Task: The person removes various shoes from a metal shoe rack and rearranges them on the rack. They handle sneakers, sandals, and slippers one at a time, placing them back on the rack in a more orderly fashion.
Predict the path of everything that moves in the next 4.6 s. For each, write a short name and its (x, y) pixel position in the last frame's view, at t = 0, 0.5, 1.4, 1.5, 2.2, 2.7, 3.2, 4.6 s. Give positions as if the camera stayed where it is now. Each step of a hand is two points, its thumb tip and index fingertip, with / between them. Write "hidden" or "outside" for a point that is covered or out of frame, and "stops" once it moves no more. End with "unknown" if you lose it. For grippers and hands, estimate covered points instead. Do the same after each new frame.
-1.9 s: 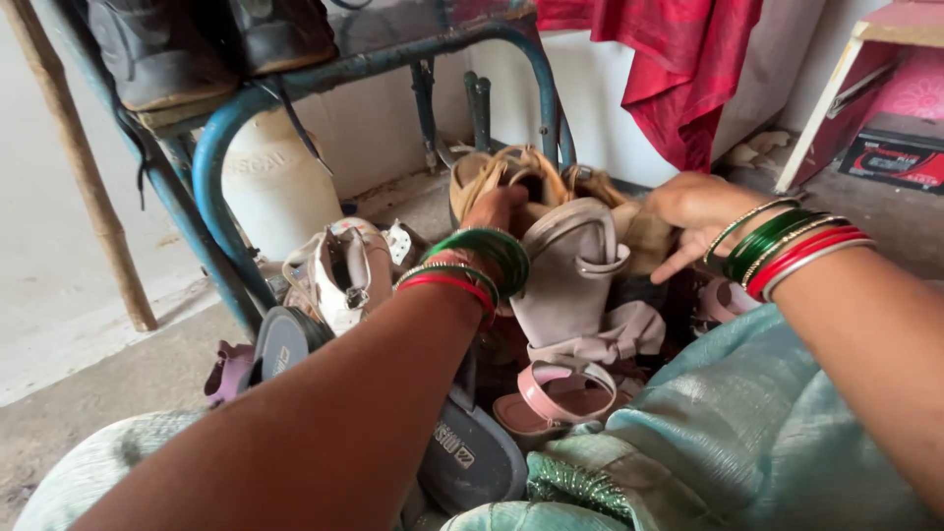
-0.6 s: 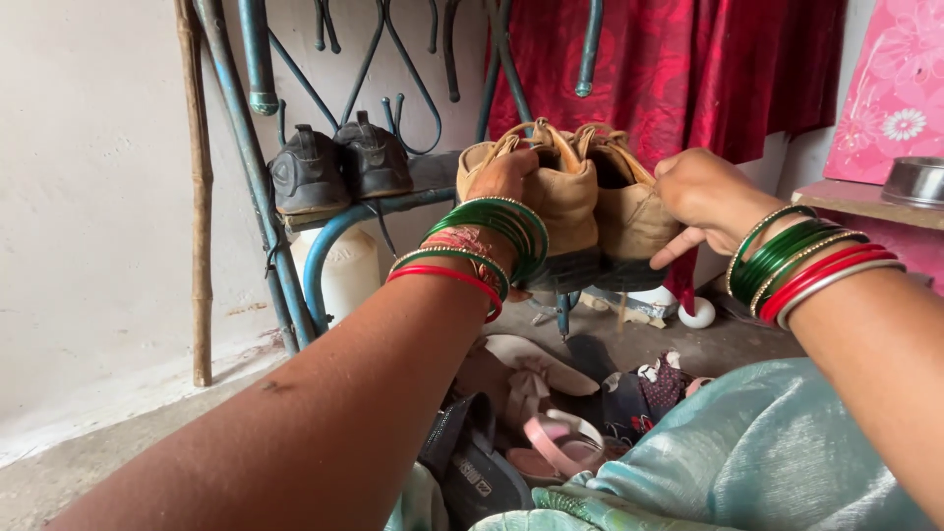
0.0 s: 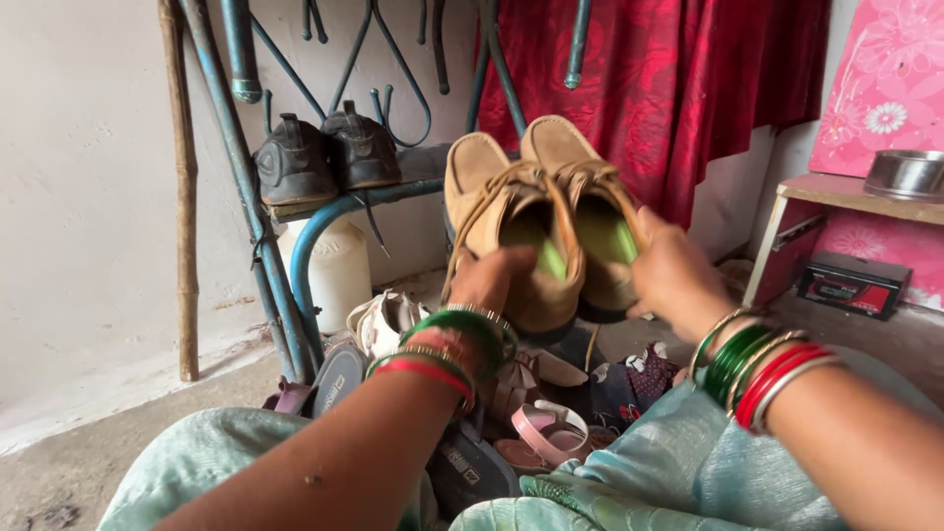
tan lace-up shoe (left of pair): (509, 233) (521, 264) (522, 280) (521, 281) (530, 279) (533, 217) (498, 172) (451, 123)
tan lace-up shoe (right of pair): (590, 214) (600, 240) (595, 250) (594, 253) (603, 249) (605, 203) (561, 170) (513, 128)
left hand: (522, 255)/(493, 259) (537, 325)/(485, 284) (541, 346)/(467, 307) (539, 343)/(465, 306) (546, 333)/(471, 296) (526, 212)/(501, 227) (476, 127)/(498, 144) (477, 145)/(439, 156)
right hand: (636, 258)/(638, 207) (647, 324)/(655, 261) (636, 335)/(646, 274) (634, 335)/(645, 274) (641, 328)/(652, 267) (638, 229)/(612, 209) (580, 157)/(563, 166) (513, 124)/(551, 97)

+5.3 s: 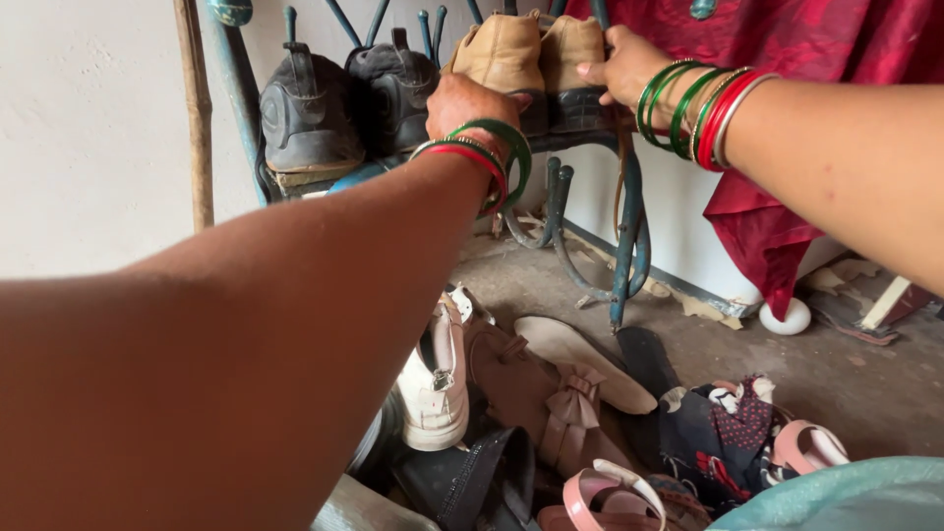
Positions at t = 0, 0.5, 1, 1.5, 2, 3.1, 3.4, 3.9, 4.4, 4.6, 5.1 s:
tan lace-up shoe (left of pair): (499, 62) (495, 60) (494, 108) stops
white star-print sneaker with laces: (435, 378) (435, 378) (435, 378) (435, 378) (406, 373) (550, 361) (538, 318) (524, 306) (537, 319) stops
left hand: (525, 99)/(473, 101) (494, 100)/(480, 97) (551, 174)/(529, 161) (533, 332)/(482, 275) (465, 344)/(389, 320) (547, 289)/(529, 282) (500, 288)/(494, 288) (487, 304)/(478, 287) (451, 258)/(466, 263) (441, 257)/(466, 258) (427, 252)/(445, 260)
right hand: (582, 69)/(591, 54) (576, 69)/(586, 45) (558, 163)/(543, 147) (534, 313)/(504, 302) (494, 368)/(468, 347) (565, 296)/(548, 310) (541, 284)/(575, 277) (535, 281)/(558, 298) (542, 293)/(562, 309) (539, 303)/(566, 316) (546, 302)/(566, 314)

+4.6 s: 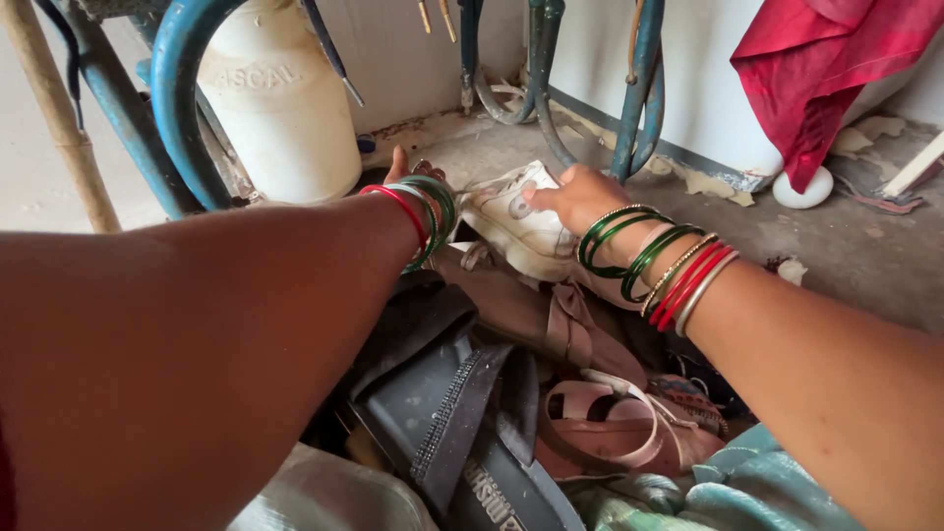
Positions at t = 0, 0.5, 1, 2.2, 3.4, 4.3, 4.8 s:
white star-print sneaker with laces: (519, 218) (520, 218) (527, 228) (556, 205) (466, 330) outside outside
white star-print sneaker without laces: hidden (391, 164) (313, 194) (611, 396) (575, 346) outside hidden
left hand: (399, 151)/(430, 152) (379, 144)/(405, 156) (349, 205)/(344, 195) (476, 122)/(490, 181) (430, 276)/(458, 294) (612, 74)/outside outside
right hand: (522, 197)/(557, 213) (531, 195)/(557, 209) (541, 199)/(572, 215) (607, 160)/(606, 175) (569, 435)/(572, 245) (743, 26)/outside outside

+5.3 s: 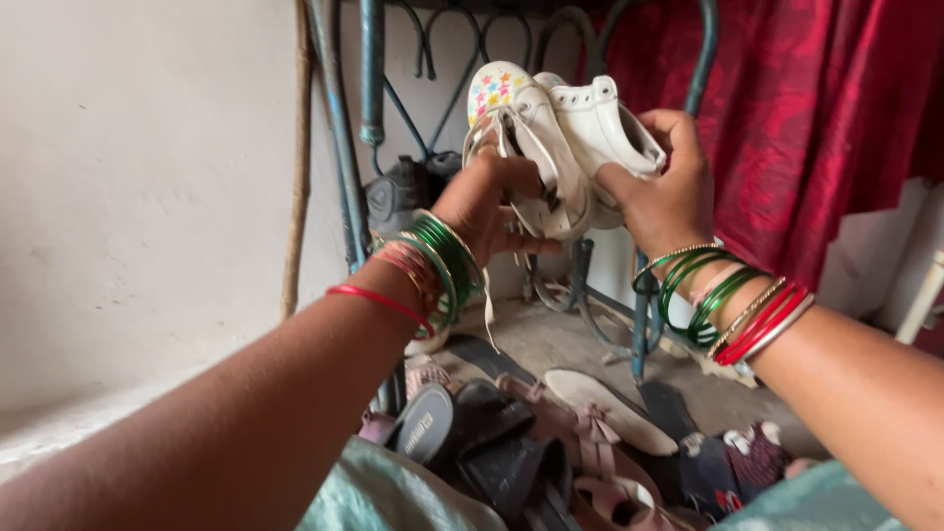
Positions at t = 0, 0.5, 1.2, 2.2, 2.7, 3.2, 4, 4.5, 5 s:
white star-print sneaker with laces: (519, 150) (461, 102) (417, 94) (406, 117) (388, 131) (388, 135) (381, 152) (381, 152) hidden
white star-print sneaker without laces: (602, 140) (514, 111) (473, 125) (456, 123) (433, 118) (429, 126) (432, 142) (432, 142) hidden
left hand: (532, 176)/(537, 155) (458, 66)/(461, 86) (459, 82)/(439, 104) (452, 173)/(430, 158) (453, 161)/(419, 127) (425, 161)/(407, 151) (536, 334)/(527, 302) (565, 376)/(542, 347) (554, 412)/(541, 384)
right hand: (604, 167)/(636, 124) (514, 107)/(519, 87) (474, 127)/(475, 88) (479, 153)/(484, 115) (462, 157)/(445, 126) (459, 170)/(438, 128) (526, 324)/(517, 301) (573, 383)/(546, 356) (555, 424)/(535, 408)

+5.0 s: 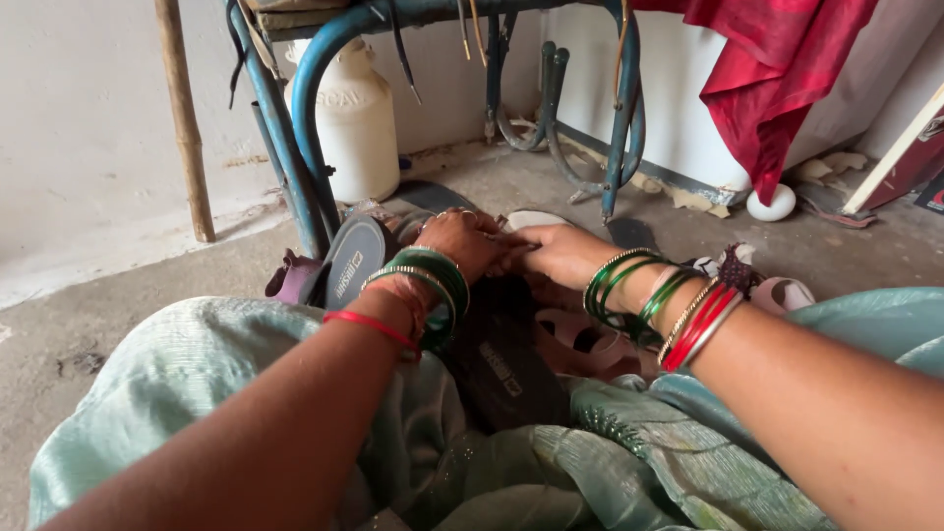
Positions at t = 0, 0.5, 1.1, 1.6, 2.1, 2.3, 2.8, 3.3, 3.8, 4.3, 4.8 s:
black slide sandal (right of pair): (499, 354) (487, 344) (535, 279) (568, 249) (577, 276) (573, 280) (573, 280) (573, 280) (565, 278) (538, 237) (545, 230)
black slide sandal (left of pair): (354, 263) (326, 279) (392, 292) (371, 270) (473, 238) (473, 243) (499, 260) (499, 260) (484, 246) (490, 187) (471, 263)
left hand: (508, 257)/(494, 230) (432, 224)/(407, 171) (436, 284)/(406, 188) (507, 285)/(506, 181) (577, 358)/(636, 253) (579, 315)/(615, 243) (539, 183)/(546, 116) (465, 234)/(387, 238) (496, 263)/(463, 265) (489, 191)/(438, 165) (440, 211)/(434, 209)
right hand: (506, 267)/(485, 254) (461, 313)/(454, 227) (539, 230)/(525, 209) (586, 190)/(573, 175) (599, 234)/(578, 230) (589, 214)/(570, 209) (558, 111)/(536, 116) (552, 253)/(597, 210) (555, 270)/(596, 249) (556, 231)/(546, 180) (557, 230)/(547, 230)

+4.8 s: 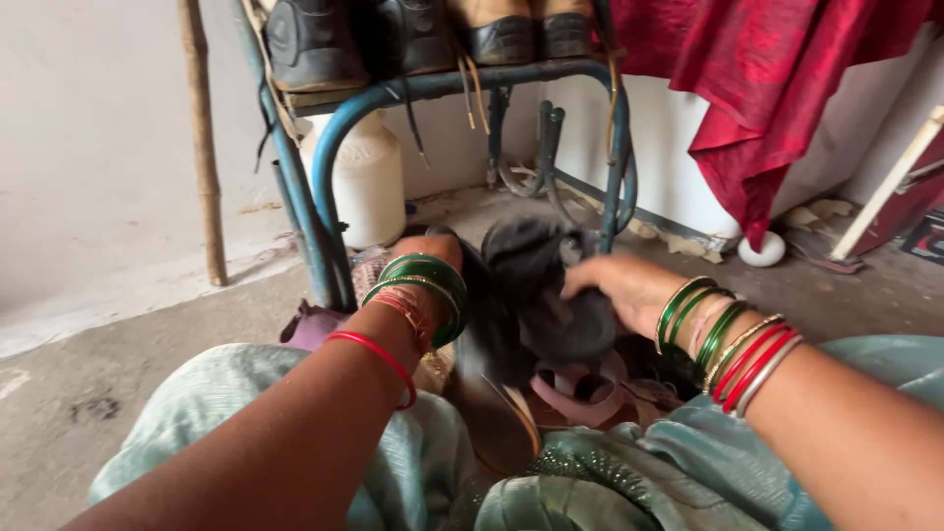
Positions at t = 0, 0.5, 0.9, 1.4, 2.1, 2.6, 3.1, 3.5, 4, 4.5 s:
black slide sandal (right of pair): (549, 288) (546, 322) stops
black slide sandal (left of pair): (479, 317) (465, 337) stops
left hand: (448, 261)/(442, 258) (463, 265)/(463, 258) (482, 240)/(493, 227) (485, 207)/(487, 197) (470, 123)/(468, 95) (427, 128)/(435, 90) (404, 105)/(388, 75) (435, 109)/(427, 90) (423, 59)/(418, 53) (419, 46)/(410, 33)
right hand: (559, 284)/(550, 283) (558, 295)/(556, 260) (514, 268)/(508, 229) (498, 211)/(475, 151) (449, 97)/(426, 32) (379, 97)/(374, 18) (294, 68)/(308, 7) (332, 6)/(329, 18) (369, 7)/outside (361, 10)/outside

